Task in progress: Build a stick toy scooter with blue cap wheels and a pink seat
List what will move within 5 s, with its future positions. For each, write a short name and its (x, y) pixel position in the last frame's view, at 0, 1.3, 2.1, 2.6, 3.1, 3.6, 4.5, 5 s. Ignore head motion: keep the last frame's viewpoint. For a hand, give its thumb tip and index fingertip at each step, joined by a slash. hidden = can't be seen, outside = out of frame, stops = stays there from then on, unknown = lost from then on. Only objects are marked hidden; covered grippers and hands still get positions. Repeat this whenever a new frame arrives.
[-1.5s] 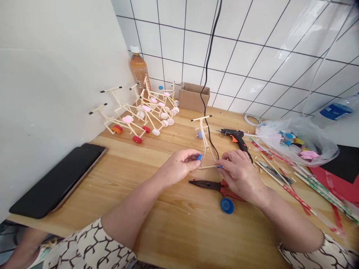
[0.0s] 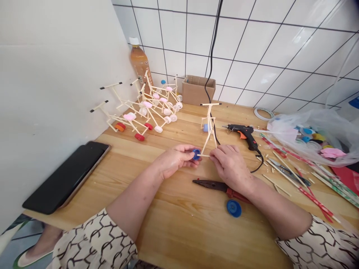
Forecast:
wooden stick scooter frame: (210, 132) (211, 128) (217, 123) (216, 125) (208, 136) (208, 136) (208, 138) (206, 134)
left hand: (197, 155)/(201, 150) (209, 160)/(205, 155) (207, 159)/(207, 149) (206, 161)/(206, 151) (201, 167)/(201, 160) (199, 168)/(200, 157) (199, 168)/(199, 160) (197, 164)/(198, 152)
right hand: (212, 156)/(211, 160) (214, 154)/(210, 160) (215, 154)/(211, 158) (215, 154)/(211, 160) (213, 161)/(207, 163) (224, 162)/(219, 156) (220, 165)/(215, 161) (220, 162)/(215, 152)

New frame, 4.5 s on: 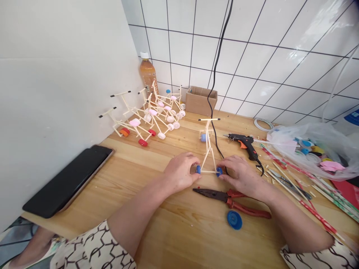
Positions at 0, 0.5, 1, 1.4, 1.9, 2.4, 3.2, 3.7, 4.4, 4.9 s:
blue bottle cap wheel: (199, 170) (198, 165) (197, 167) (198, 166) (201, 173) (203, 175) stops
small pink seat: hidden hidden hidden hidden hidden (189, 164) (207, 169) (210, 168) stops
left hand: (200, 176)/(200, 168) (198, 172)/(199, 160) (197, 173)/(199, 167) (201, 171)/(200, 166) (199, 169)/(200, 163) (190, 165)/(191, 164) (212, 171)/(210, 168) (214, 172)/(212, 168) (212, 171)/(213, 168) (214, 172)/(214, 170)
right hand: (221, 174)/(216, 170) (220, 171)/(215, 161) (220, 173)/(214, 166) (217, 164)/(216, 160) (217, 164)/(216, 167) (219, 165)/(217, 164) (211, 177)/(208, 170) (214, 171)/(210, 172) (215, 168)/(212, 176) (215, 170)/(212, 179)

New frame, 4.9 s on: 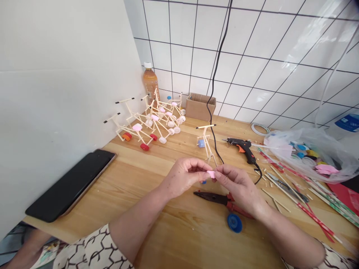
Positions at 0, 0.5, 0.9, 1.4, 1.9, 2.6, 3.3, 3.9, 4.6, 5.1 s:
small pink seat: (211, 173) (212, 173) (212, 174) (220, 157) (214, 153) (212, 153) (212, 153) stops
left hand: (214, 175)/(214, 173) (216, 177)/(212, 175) (216, 177)/(213, 174) (207, 158)/(207, 155) (208, 159)/(211, 155) (212, 158)/(215, 157) (212, 157)/(216, 158) (210, 156)/(214, 158) stops
right hand: (215, 173)/(212, 182) (214, 175)/(214, 177) (215, 178)/(213, 172) (220, 160)/(219, 158) (214, 156)/(214, 155) (214, 156)/(213, 155) (214, 158)/(212, 156) stops

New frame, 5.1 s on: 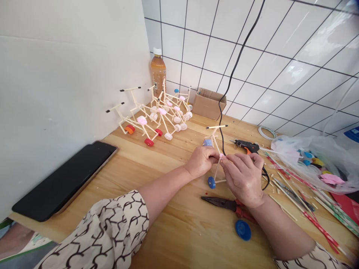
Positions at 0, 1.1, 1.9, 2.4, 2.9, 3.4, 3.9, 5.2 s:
left hand: (221, 159)/(223, 162) (221, 159)/(223, 163) (220, 158)/(225, 160) (217, 158)/(222, 158) (225, 150)/(224, 156) (224, 152)/(223, 157) (224, 152)/(226, 148) (225, 158)/(225, 154)
right hand: (224, 161)/(221, 160) (223, 159)/(227, 156) (223, 158)/(227, 156) (223, 157)/(226, 159) stops

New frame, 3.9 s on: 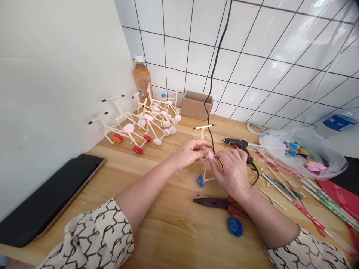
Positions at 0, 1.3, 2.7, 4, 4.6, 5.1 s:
left hand: (210, 152)/(213, 148) (212, 158)/(213, 153) (212, 158)/(212, 158) stops

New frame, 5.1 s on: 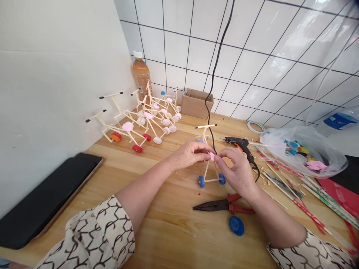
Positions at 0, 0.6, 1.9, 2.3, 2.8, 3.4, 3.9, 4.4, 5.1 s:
blue bottle cap wheel: (201, 182) (201, 182) (201, 182) (197, 174) (201, 179) hidden hidden hidden hidden
small pink seat: (212, 155) (212, 156) (220, 151) (219, 151) (221, 163) (220, 163) (217, 172) (220, 166) (236, 167)
left hand: (213, 158)/(216, 156) (211, 153)/(215, 153) (216, 161)/(216, 159) (211, 152)/(213, 150) (222, 160)/(219, 163) (224, 169)/(226, 158) (214, 166)/(217, 173) (226, 171)/(227, 159) (237, 166)/(239, 173)
right hand: (214, 156)/(216, 161) (218, 155)/(216, 161) (222, 151)/(218, 154) (221, 154)/(218, 154) (220, 165)/(219, 163) (222, 166)/(221, 170) (219, 170)/(211, 176) (225, 167)/(220, 170) (239, 166)/(229, 174)

